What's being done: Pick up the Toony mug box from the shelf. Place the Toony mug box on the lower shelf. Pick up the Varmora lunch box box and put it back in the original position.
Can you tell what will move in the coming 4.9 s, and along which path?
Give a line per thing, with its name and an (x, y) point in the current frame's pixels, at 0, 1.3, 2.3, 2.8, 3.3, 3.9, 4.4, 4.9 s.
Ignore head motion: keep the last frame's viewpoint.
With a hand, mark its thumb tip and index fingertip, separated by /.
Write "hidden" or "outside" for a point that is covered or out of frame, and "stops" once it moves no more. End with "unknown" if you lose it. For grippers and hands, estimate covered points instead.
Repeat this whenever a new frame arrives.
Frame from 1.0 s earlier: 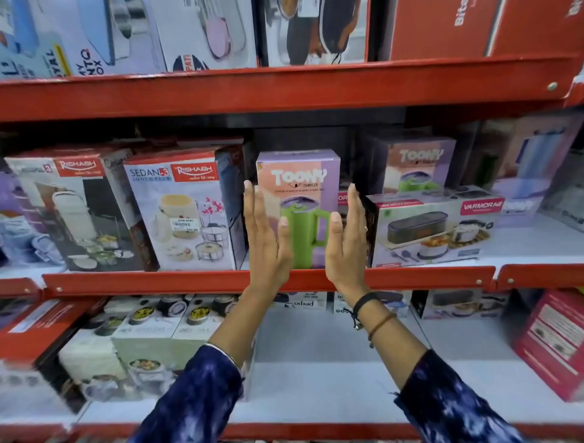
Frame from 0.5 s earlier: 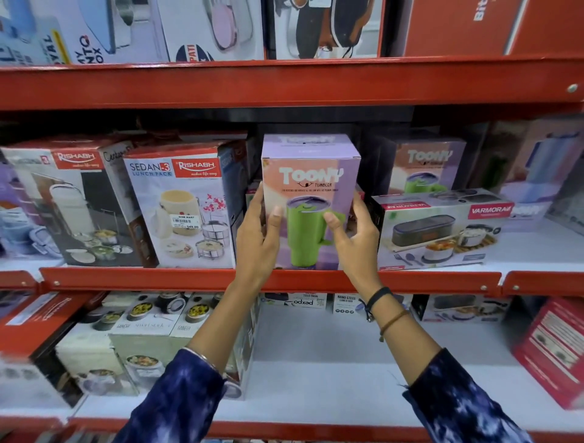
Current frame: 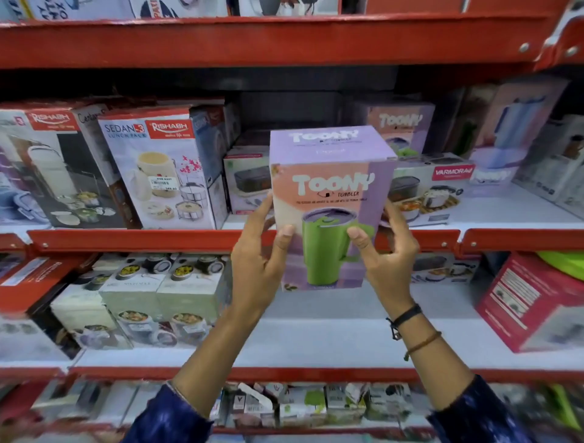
purple Toony mug box: (328, 210) (346, 314) stops
white Varmora lunch box carton: (427, 192) (427, 192) (410, 183) (381, 209) (358, 197) (288, 193) (284, 195) (279, 197)
left hand: (286, 224)/(272, 199) (326, 324)/(307, 300) (349, 195)/(339, 169) (313, 208)/(301, 187) (287, 206)/(280, 186) (240, 210)/(228, 174) (260, 210)/(236, 191) (323, 300)/(310, 281)
right hand: (355, 224)/(379, 194) (362, 326)/(380, 303) (477, 178)/(477, 172) (456, 209)/(451, 209) (436, 194)/(436, 191) (331, 203)/(348, 190) (329, 208)/(346, 198) (387, 288)/(386, 282)

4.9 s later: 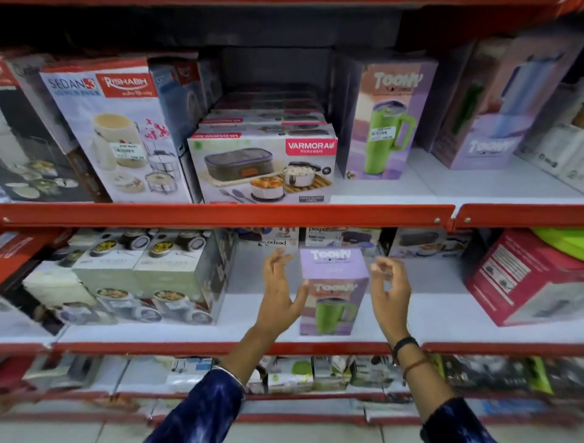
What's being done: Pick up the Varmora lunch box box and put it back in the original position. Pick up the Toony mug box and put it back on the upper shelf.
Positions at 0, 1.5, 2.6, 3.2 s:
purple Toony mug box: (332, 292) (366, 219) (404, 132) (397, 139)
left hand: (307, 278)/(294, 258) (324, 215)/(317, 210) (368, 163)/(361, 137) (362, 157)/(352, 134)
right hand: (374, 265)/(373, 260) (404, 232)/(410, 211) (424, 161)/(439, 134) (416, 160)/(425, 141)

